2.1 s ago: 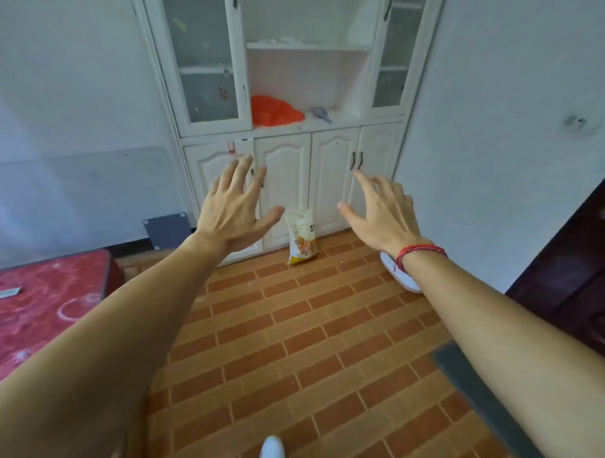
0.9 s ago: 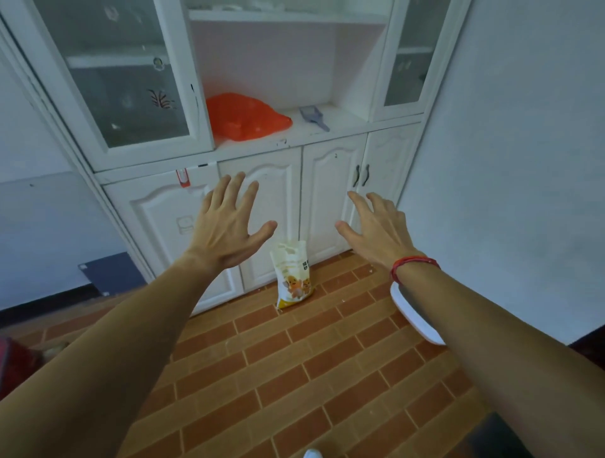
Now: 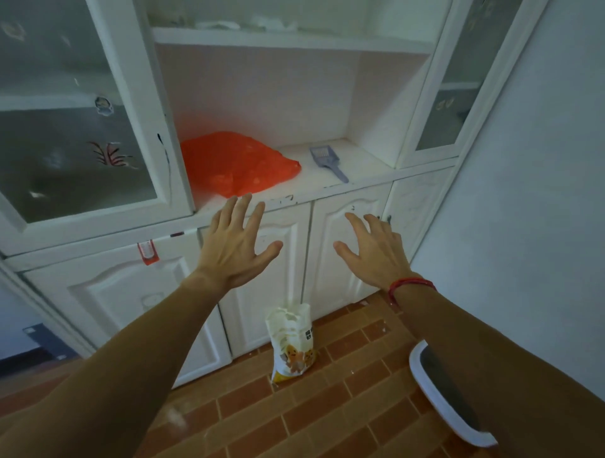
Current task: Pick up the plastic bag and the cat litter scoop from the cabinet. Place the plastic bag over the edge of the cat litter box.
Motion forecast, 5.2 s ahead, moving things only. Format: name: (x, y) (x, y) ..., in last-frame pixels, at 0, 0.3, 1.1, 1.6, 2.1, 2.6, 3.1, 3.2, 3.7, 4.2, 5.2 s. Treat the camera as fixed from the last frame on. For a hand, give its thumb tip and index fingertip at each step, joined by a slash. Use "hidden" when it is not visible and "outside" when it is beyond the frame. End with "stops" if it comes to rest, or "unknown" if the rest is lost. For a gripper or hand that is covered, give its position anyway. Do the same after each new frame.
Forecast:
red plastic bag: (234, 164) (234, 164) (234, 164) (234, 164) (234, 164) (238, 166) (248, 161) (252, 157) (275, 151) (321, 158) (452, 236)
gray-purple slotted litter scoop: (327, 161) (327, 161) (327, 161) (327, 161) (327, 161) (326, 161) (329, 158) (331, 154) (352, 149) (401, 178) (586, 307)
left hand: (278, 241)/(257, 207) (278, 201)/(262, 174) (276, 148)/(254, 132) (266, 148)/(244, 131) (269, 172)/(242, 139) (261, 175)/(242, 165) (257, 154)/(249, 155) (261, 149)/(253, 150) (280, 148)/(275, 146) (328, 163)/(321, 161) (462, 241)/(452, 238)
right hand: (338, 241)/(350, 213) (329, 211)/(342, 188) (307, 149)/(311, 134) (292, 149)/(295, 135) (324, 159)/(335, 149) (331, 165)/(341, 166) (340, 163)/(346, 161) (342, 160)/(348, 158) (363, 157)/(370, 156) (411, 193)/(416, 193) (590, 342)/(604, 346)

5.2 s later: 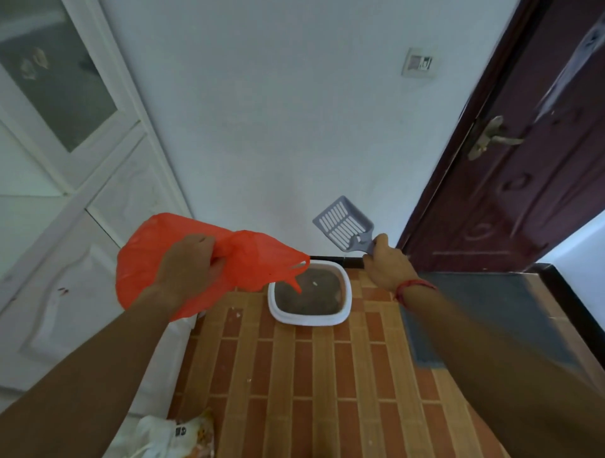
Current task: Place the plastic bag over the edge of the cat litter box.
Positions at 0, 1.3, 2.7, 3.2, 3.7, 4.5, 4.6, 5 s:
red plastic bag: (208, 263) (215, 234) (245, 311) (246, 310) (251, 306) (259, 299) (254, 297) (254, 301)
gray-purple slotted litter scoop: (347, 229) (296, 198) (259, 279) (256, 278) (251, 277) (253, 277) (253, 276) (259, 268)
left hand: (222, 253)/(212, 257) (221, 230)/(215, 232) (243, 309)/(240, 309) (242, 309)/(238, 305) (252, 317)/(247, 306) (259, 293)/(260, 292) (267, 298)/(261, 296) (264, 318)/(257, 318)
right hand: (368, 256)/(376, 252) (315, 209)/(318, 206) (269, 287)/(269, 284) (266, 292)/(265, 292) (258, 299)/(257, 301) (258, 292)/(263, 290) (257, 292)/(263, 290) (263, 281)/(267, 283)

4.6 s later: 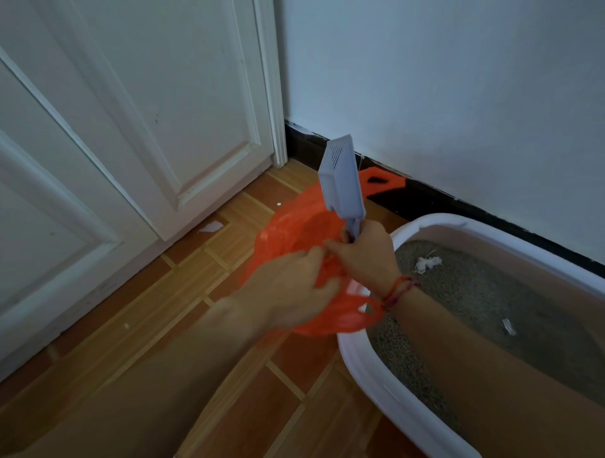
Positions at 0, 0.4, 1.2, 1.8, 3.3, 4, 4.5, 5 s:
red plastic bag: (307, 246) (299, 260) (290, 270) (271, 264) (274, 330) (272, 318) (274, 301) (281, 288)
gray-purple slotted litter scoop: (342, 186) (377, 164) (354, 206) (331, 186) (312, 167) (312, 205) (339, 182) (372, 173)
left hand: (346, 277)/(332, 258) (304, 330)/(290, 313) (288, 244)/(294, 226) (294, 327)/(296, 267) (301, 280)/(289, 273) (264, 236)/(266, 248) (260, 246)/(244, 208) (271, 383)/(282, 358)
right hand: (329, 241)/(349, 245) (364, 218)/(375, 224) (364, 271)/(361, 268) (312, 240)/(329, 227) (337, 202)/(339, 209) (317, 243)/(329, 229) (348, 236)/(349, 228) (375, 228)/(373, 222)

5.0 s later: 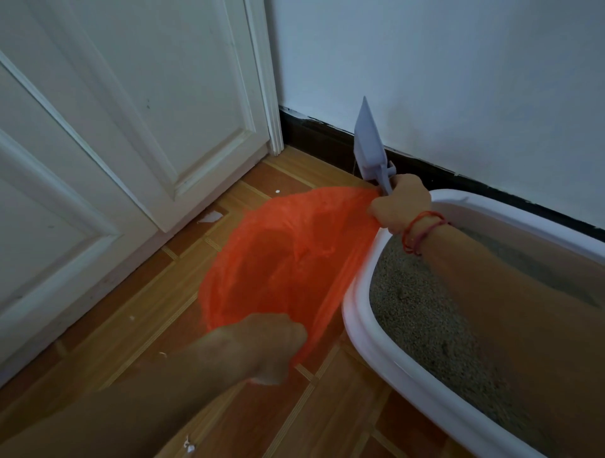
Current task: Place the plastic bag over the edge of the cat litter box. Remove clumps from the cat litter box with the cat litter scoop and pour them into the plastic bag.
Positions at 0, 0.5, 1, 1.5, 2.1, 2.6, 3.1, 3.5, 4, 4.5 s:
red plastic bag: (284, 269) (290, 274) (297, 257) (311, 272) (305, 271) (309, 276) stops
gray-purple slotted litter scoop: (371, 149) (377, 144) (433, 157) (453, 182) (463, 265) (475, 286) (432, 290) (409, 293) (430, 270) (474, 274)
small gray litter clump: hidden hidden hidden hidden hidden hidden hidden hidden (423, 266) (464, 280)
left hand: (278, 362)/(289, 339) (289, 354)/(293, 342) (293, 343)/(309, 309) (302, 229)/(275, 206) (259, 230)/(256, 236) (269, 240)/(265, 245) (279, 240)/(278, 246) (278, 239)/(277, 243) (273, 238)/(271, 240) (273, 238)/(269, 240)
right hand: (376, 205)/(373, 199) (371, 198)/(380, 192) (443, 189)/(450, 200) (461, 215)/(466, 222) (504, 270)/(504, 269) (509, 273)/(531, 275) (462, 292)/(466, 291) (428, 302)/(429, 300) (463, 297)/(460, 279) (509, 305)/(501, 288)

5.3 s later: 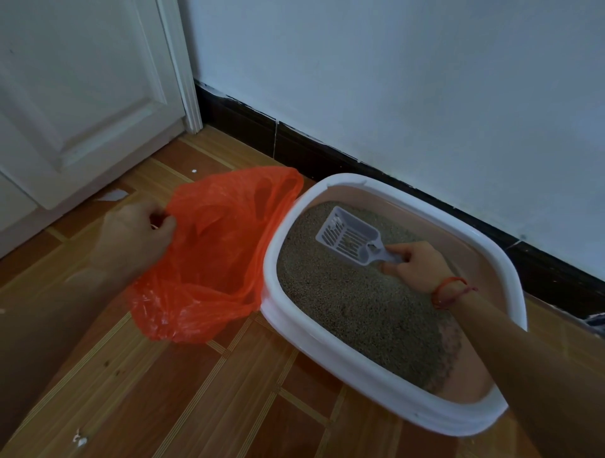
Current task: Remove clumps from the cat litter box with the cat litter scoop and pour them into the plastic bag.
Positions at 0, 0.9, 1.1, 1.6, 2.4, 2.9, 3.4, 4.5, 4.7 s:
gray-purple slotted litter scoop: (354, 239) (226, 217) (232, 212) (322, 178) (373, 232) (347, 226) (346, 224) (370, 228) (364, 226)
large white crumpled clump: (332, 229) (332, 229) (332, 229) (332, 229) (332, 229) (332, 229) (337, 211) (369, 224) (362, 225)
small gray litter clump: (352, 246) (218, 232) (220, 237) (207, 279) stops
left hand: (175, 212)/(173, 217) (155, 205)/(158, 215) (161, 205)/(163, 214) (168, 207)/(169, 212) (181, 213)/(183, 217) (180, 216)/(180, 224) (181, 221)/(181, 227) (171, 217)/(171, 222) (171, 217)/(171, 222)
right hand: (378, 265)/(375, 250) (275, 212)/(271, 209) (283, 208)/(277, 206) (352, 194)/(354, 186) (388, 226)/(407, 233) (358, 217)/(369, 224) (360, 233)/(364, 231) (392, 246)/(394, 236) (387, 244)/(389, 235)

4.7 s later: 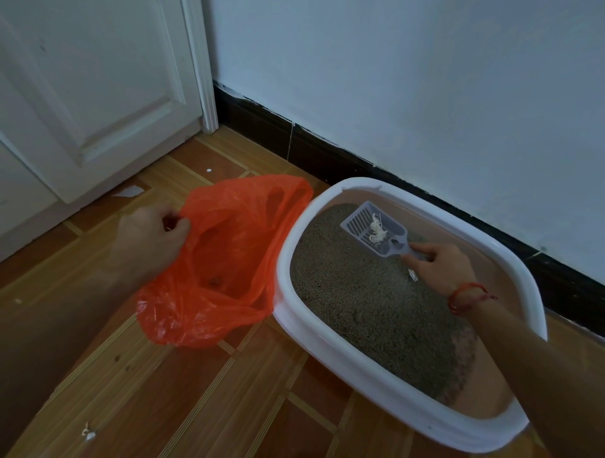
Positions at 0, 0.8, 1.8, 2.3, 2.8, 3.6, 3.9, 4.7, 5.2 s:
gray-purple slotted litter scoop: (379, 231) (254, 220) (349, 230) (418, 323) (384, 325) (378, 283) (383, 272) (365, 254) (257, 224)
large white crumpled clump: (377, 229) (249, 215) (227, 291) stops
small gray litter clump: hidden hidden hidden hidden hidden hidden hidden (362, 264) (254, 234)
left hand: (188, 214)/(187, 219) (180, 210)/(181, 222) (203, 220)/(205, 231) (216, 225)/(215, 230) (215, 226)/(213, 235) (204, 225)/(204, 233) (203, 224)/(204, 230) (198, 222)/(199, 230) (177, 218)/(180, 227)
right hand: (402, 251)/(404, 241) (297, 227)/(284, 222) (380, 248)/(379, 251) (443, 319)/(464, 321) (400, 331)/(405, 335) (399, 298)/(397, 291) (402, 293)/(406, 284) (390, 275)/(389, 266) (297, 240)/(296, 234)

